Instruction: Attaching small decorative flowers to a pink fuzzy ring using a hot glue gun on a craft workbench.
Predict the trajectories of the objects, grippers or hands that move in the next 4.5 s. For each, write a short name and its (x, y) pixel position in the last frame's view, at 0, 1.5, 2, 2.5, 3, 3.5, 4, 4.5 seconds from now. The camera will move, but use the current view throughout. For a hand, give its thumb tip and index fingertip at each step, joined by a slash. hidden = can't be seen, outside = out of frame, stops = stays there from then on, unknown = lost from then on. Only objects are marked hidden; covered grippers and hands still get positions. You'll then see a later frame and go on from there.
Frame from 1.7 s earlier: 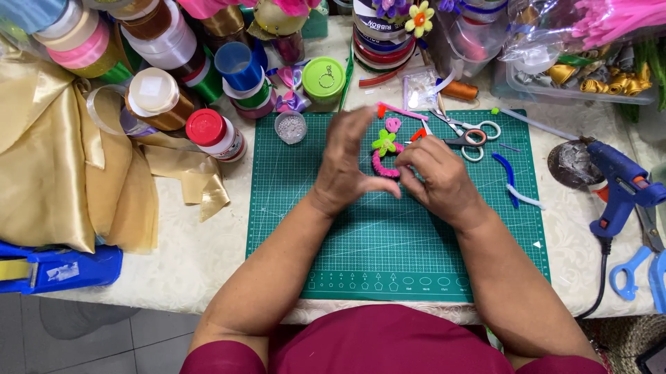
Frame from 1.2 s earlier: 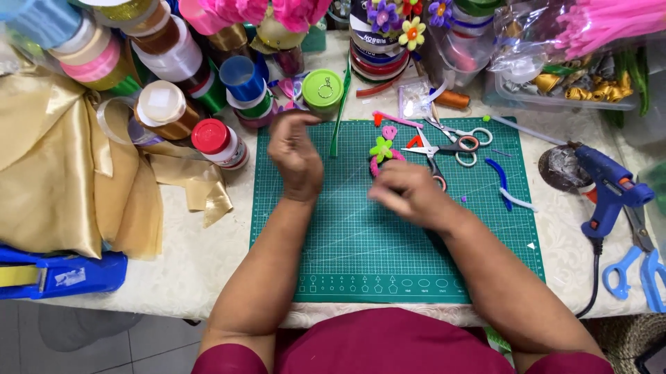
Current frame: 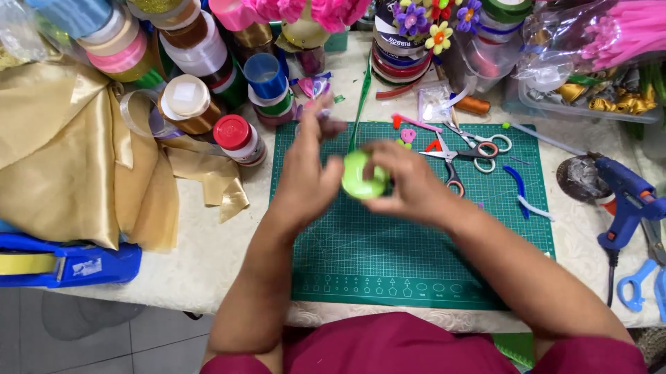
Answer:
lime green lidded container: (363, 175) (382, 216) (383, 216) (381, 215) (382, 216) (384, 216) (384, 216) (389, 213)
metal key ring with chain: hidden (379, 212) (380, 210) (380, 202) (402, 191) (413, 207) (422, 225) (422, 225)
left hand: (332, 161)/(327, 96) (399, 240)/(369, 175) (401, 241)/(369, 175) (395, 239)/(369, 171) (375, 207)/(374, 205) (379, 200)/(374, 202) (401, 191)/(398, 194) (423, 245)/(399, 167)
right hand: (362, 200)/(369, 180) (386, 200)/(385, 197) (384, 203)/(385, 198) (389, 192)/(389, 192) (406, 184)/(406, 184) (412, 203)/(411, 196) (404, 196)/(398, 188) (438, 160)/(434, 157)

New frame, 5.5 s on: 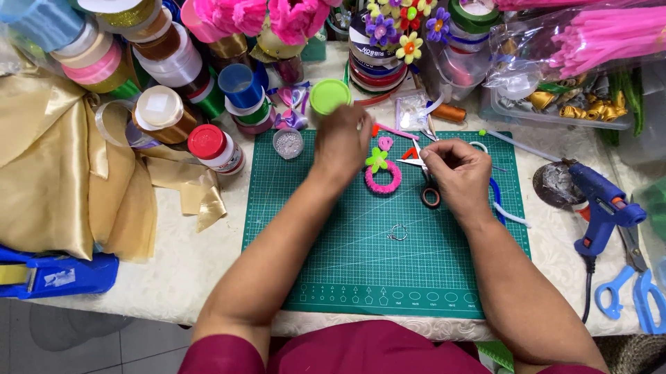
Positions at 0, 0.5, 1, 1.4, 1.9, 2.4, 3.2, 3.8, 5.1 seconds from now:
pink fuzzy ring with green flower: (382, 172) (385, 172) (387, 184) (386, 186) (389, 193) (392, 191) (390, 130) (382, 131) (302, 129)
left hand: (370, 121)/(369, 121) (378, 157)/(375, 152) (385, 165)/(390, 165) (387, 169)/(389, 170) (391, 173)/(393, 174) (393, 168)/(398, 169) (395, 98)/(396, 100) (398, 103)/(398, 102) (317, 85)/(320, 89)
right hand: (423, 153)/(424, 153) (421, 149)/(418, 149) (407, 162)/(399, 161) (404, 167)/(397, 168) (404, 168)/(398, 170) (403, 165)/(402, 162) (410, 77)/(403, 88) (406, 90)/(402, 89) (396, 239)/(393, 233)

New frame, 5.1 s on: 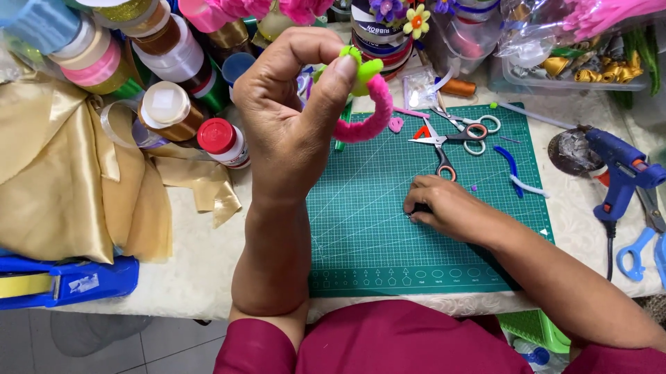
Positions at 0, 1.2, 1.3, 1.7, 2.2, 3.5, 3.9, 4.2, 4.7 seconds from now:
pink fuzzy ring with green flower: (360, 96) (390, 98) (392, 97) (389, 97) (382, 103) (416, 111) (414, 111) (413, 108) (409, 100)
metal key ring with chain: (411, 213) (432, 75) (429, 80) (427, 84) (428, 80) hidden hidden hidden hidden
left hand: (346, 59)/(347, 64) (406, 78)/(397, 86) (410, 78)/(405, 80) (407, 76)/(404, 78) (404, 77)/(404, 77) (421, 74)/(423, 78) (421, 72)/(421, 78) (421, 69)/(415, 55) (412, 69)/(412, 69)
right hand: (413, 219)/(409, 214) (438, 68)/(444, 58) (429, 78)/(441, 48) (427, 80)/(437, 49) (427, 69)/(430, 46) (433, 69)/(429, 68) (433, 68)/(430, 71) (434, 64)/(430, 65) (429, 54)/(423, 64)

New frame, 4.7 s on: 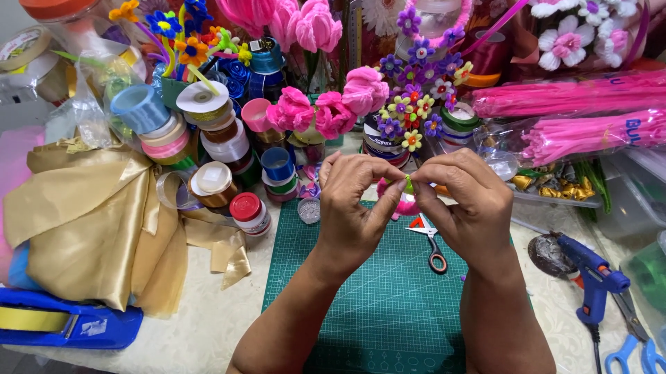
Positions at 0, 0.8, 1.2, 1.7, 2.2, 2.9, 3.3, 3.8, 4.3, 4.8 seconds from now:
pink fuzzy ring with green flower: (402, 199) (403, 201) (402, 203) (400, 204) (401, 208) stops

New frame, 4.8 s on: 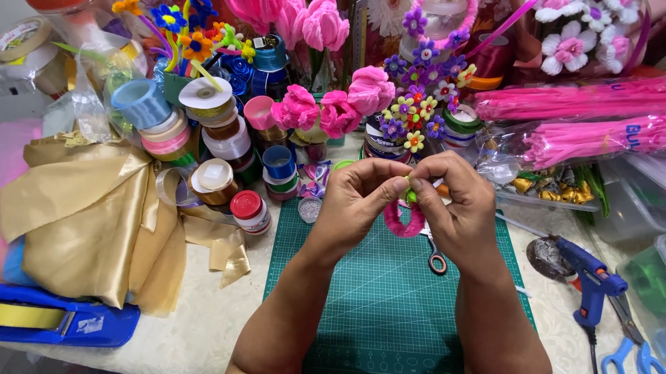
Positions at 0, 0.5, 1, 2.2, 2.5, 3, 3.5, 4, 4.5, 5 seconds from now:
pink fuzzy ring with green flower: (405, 212) (396, 208) (392, 202) (427, 233) (404, 223) (391, 199) (396, 211) (397, 208) (385, 188) (399, 199)
metal key ring with chain: hidden (413, 164) hidden (437, 189) (425, 187) (406, 166) (404, 167) (404, 164) (371, 152) (366, 165)
left hand: (408, 179)/(412, 168) (398, 173)/(404, 176) (389, 166)/(393, 167) (429, 215)/(436, 203) (427, 200)/(432, 192) (406, 174)/(410, 164) (397, 170)/(399, 159) (395, 167)/(396, 158) (374, 159)/(376, 154) (374, 157)/(377, 161)
right hand: (415, 172)/(412, 176) (432, 164)/(421, 163) (419, 183)/(435, 162) (438, 179)/(444, 174) (428, 179)/(432, 176) (416, 172)/(405, 169) (401, 193)/(398, 181) (404, 185)/(402, 181) (379, 195)/(383, 175) (409, 189)/(404, 177)

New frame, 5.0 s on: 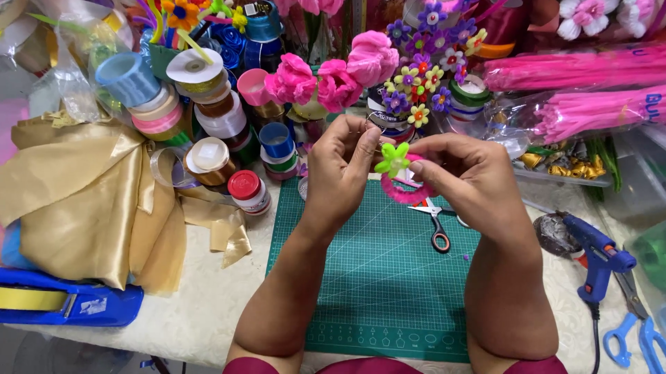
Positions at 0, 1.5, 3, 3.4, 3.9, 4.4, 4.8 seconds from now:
pink fuzzy ring with green flower: (403, 176) (399, 153) (402, 156) (401, 156) (403, 160) (407, 171) (410, 177)
small red fuzzy piece: hidden hidden (436, 138) (422, 139) (419, 140) hidden hidden
left hand: (376, 130)/(379, 135) (394, 146)/(371, 116) (402, 149)/(381, 116) (400, 149)/(379, 114) (405, 153)/(382, 113) (410, 164)/(405, 127) (413, 169)/(420, 145)
right hand: (414, 165)/(409, 153) (412, 177)/(413, 173) (443, 134)/(442, 125) (426, 144)/(431, 131) (423, 139)/(422, 133) (430, 147)/(422, 144) (432, 156)/(427, 149)

